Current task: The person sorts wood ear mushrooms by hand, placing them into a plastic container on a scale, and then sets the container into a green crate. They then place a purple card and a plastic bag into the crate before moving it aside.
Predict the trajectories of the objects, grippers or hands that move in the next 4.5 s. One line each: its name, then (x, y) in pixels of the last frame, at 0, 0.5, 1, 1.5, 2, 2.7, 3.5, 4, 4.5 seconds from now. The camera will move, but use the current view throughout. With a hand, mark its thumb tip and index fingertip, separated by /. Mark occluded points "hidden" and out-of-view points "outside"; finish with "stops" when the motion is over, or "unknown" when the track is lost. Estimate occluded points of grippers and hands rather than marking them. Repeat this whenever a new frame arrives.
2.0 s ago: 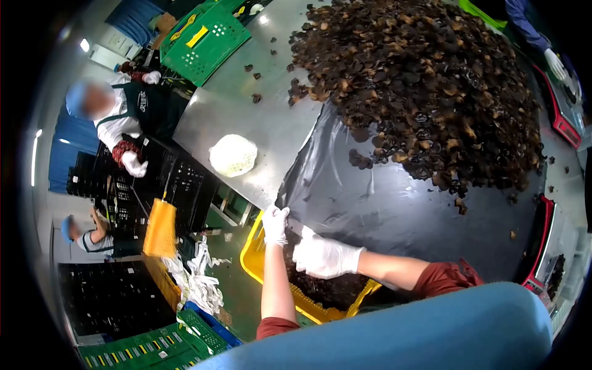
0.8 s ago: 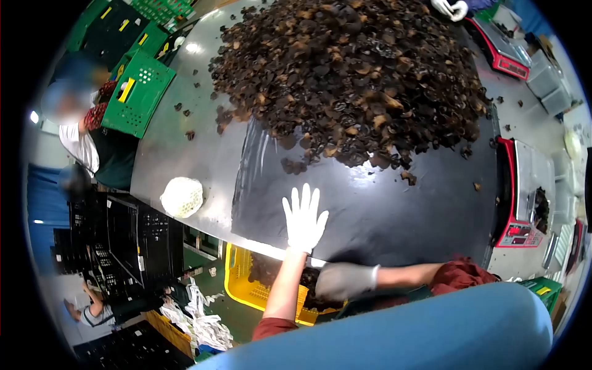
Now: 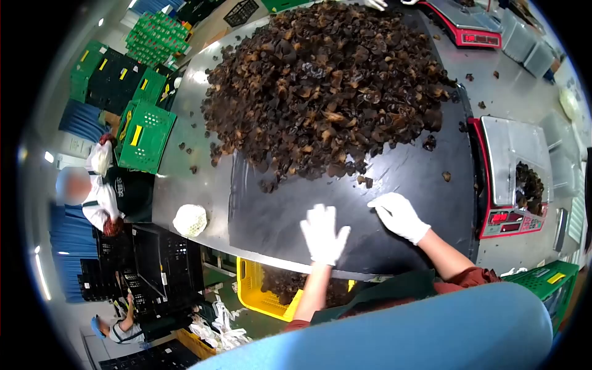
large brown wood ear mushroom: hidden hidden hidden hidden hidden hidden (410, 217) (406, 238) (416, 248)
left hand: (344, 229)/(328, 208) (246, 200)/(233, 196) (349, 182)/(343, 161) (300, 169)/(287, 154) (354, 243)/(360, 231) (318, 223)/(314, 212) (351, 213)/(351, 206) (393, 242)/(392, 223) (412, 256)/(411, 239)
right hand: (378, 208)/(372, 207) (400, 177)/(396, 176) (380, 164)/(374, 142) (411, 135)/(417, 112) (413, 247)/(409, 239) (383, 207)/(381, 191) (415, 226)/(419, 225) (414, 240)/(412, 235) (425, 255)/(420, 240)

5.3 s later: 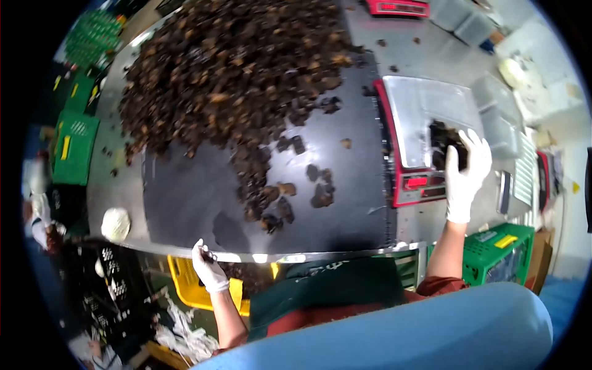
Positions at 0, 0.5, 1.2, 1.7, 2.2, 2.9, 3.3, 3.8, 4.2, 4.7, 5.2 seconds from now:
handful of wood ear mushrooms: (321, 188) (324, 190) (327, 193) (318, 208) (294, 223) (235, 272) (262, 251) (317, 230) (338, 216) (477, 147) (460, 148)
handful of wood ear mushrooms: (270, 208) (270, 208) (258, 197) (276, 212) (246, 230) (194, 270) (248, 241) hidden hidden hidden hidden
left hand: (194, 246)/(199, 240) (194, 253)/(186, 250) (266, 212)/(260, 207) (285, 210)/(282, 200) (246, 232)/(245, 221) (191, 277)/(180, 261) (230, 251)/(237, 222) (303, 232)/(306, 196) (311, 218)/(319, 191) (328, 172)/(333, 167) (424, 122)/(426, 114)
right hand: (454, 148)/(463, 134) (289, 226)/(277, 186) (336, 167)/(323, 171) (338, 180)/(308, 183) (297, 193)/(273, 209) (217, 273)/(208, 272) (246, 237)/(237, 233) (315, 215)/(304, 211) (348, 205)/(339, 194) (480, 151)/(482, 131) (483, 153)/(486, 132)

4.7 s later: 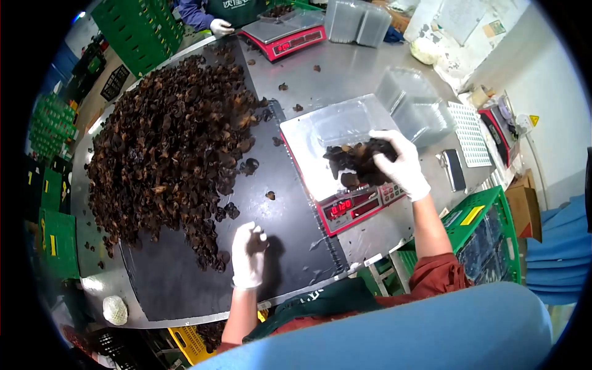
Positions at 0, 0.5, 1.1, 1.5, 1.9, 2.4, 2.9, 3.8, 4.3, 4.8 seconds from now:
clear plastic clamshell container: (350, 142) (350, 142) (350, 142) (350, 142) (350, 142) (360, 140) (361, 166) (359, 246) (452, 257) (498, 307)
handful of wood ear mushrooms: (377, 153) (365, 160) (365, 160) (365, 160) (365, 160) (365, 160) (362, 164) (363, 247) (456, 264) (497, 308)
left hand: (247, 230)/(250, 224) (313, 156)/(314, 148) (281, 143)/(284, 139) (255, 166)/(258, 161) (267, 188)/(257, 172) (349, 186)/(334, 154) (329, 188)/(324, 175) (326, 229)/(336, 211) (376, 283)/(387, 267) (342, 249)/(345, 244)
right hand: (376, 157)/(371, 138) (385, 156)/(383, 133) (417, 152)/(413, 146) (399, 176)/(401, 159) (399, 167)/(400, 154) (399, 110)/(388, 104) (399, 175)/(397, 168) (404, 228)/(405, 228) (480, 278)/(483, 264) (503, 320)/(502, 328)

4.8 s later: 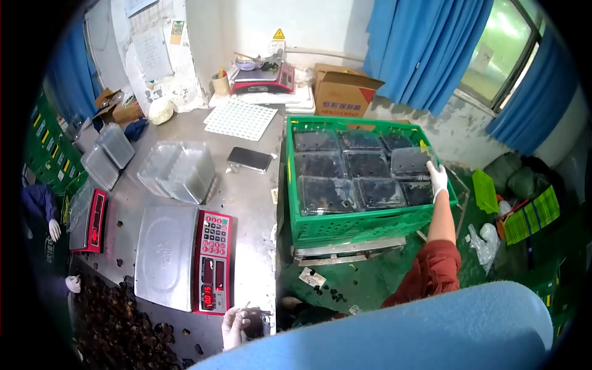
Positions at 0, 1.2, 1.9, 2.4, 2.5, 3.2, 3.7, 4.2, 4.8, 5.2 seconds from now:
clear plastic clamshell container: hidden (174, 164) (171, 254) (168, 263) (172, 254) (167, 240) stops
left hand: (241, 314)/(239, 308) outside outside outside outside outside outside outside outside outside
right hand: (429, 162)/(439, 163) (185, 161)/(185, 160) (198, 293)/(184, 286) (189, 302)/(178, 302) (191, 281)/(182, 282) (233, 340)/(216, 342) outside outside (203, 358)/(191, 356) (199, 368)/(197, 365)

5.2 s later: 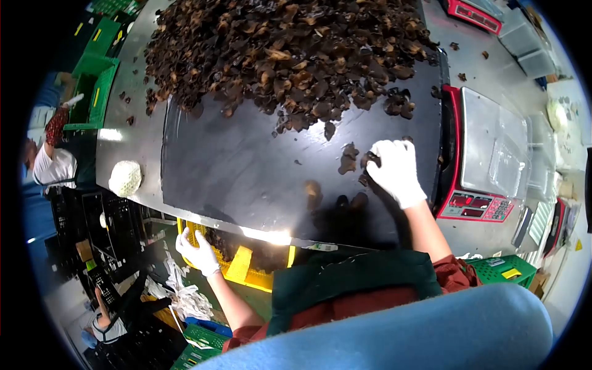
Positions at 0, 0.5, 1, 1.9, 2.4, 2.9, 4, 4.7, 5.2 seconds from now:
handful of wood ear mushrooms: hidden (350, 194) (350, 194) (350, 194) (352, 195) (347, 199) (512, 167) stops
left hand: (196, 232)/(185, 229) (303, 225)/(286, 191) (345, 161)/(339, 131) (352, 152)/(355, 134) (334, 234)/(323, 190) (360, 207)/(356, 181) (510, 137)/(509, 126) (361, 187)/(362, 182) (325, 191)/(320, 172)
right hand: (370, 161)/(374, 158) (373, 147)/(381, 132) (388, 148)/(390, 132) (366, 156)/(366, 131) (381, 220)/(385, 169) (350, 205)/(351, 183) (531, 192)/(544, 170) (399, 194)/(397, 175) (511, 172)/(517, 159)

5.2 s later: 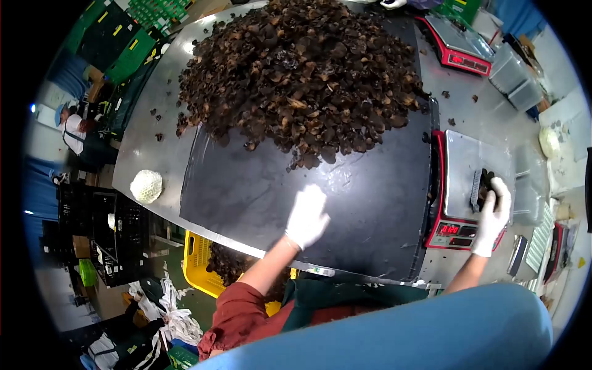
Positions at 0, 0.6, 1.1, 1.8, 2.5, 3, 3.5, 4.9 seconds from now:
left hand: (326, 219)/(324, 203) (279, 211)/(267, 190) (229, 190)/(224, 188) (305, 191)/(307, 176) (302, 236)/(301, 215) (304, 237)/(304, 217) (290, 204)/(292, 191) (308, 235)/(307, 224)
right hand: (488, 195)/(492, 182) (351, 208)/(363, 185) (344, 162)/(341, 156) (346, 191)/(345, 174) (356, 259)/(347, 240) (351, 236)/(347, 223) (353, 186)/(356, 171) (341, 201)/(339, 201)

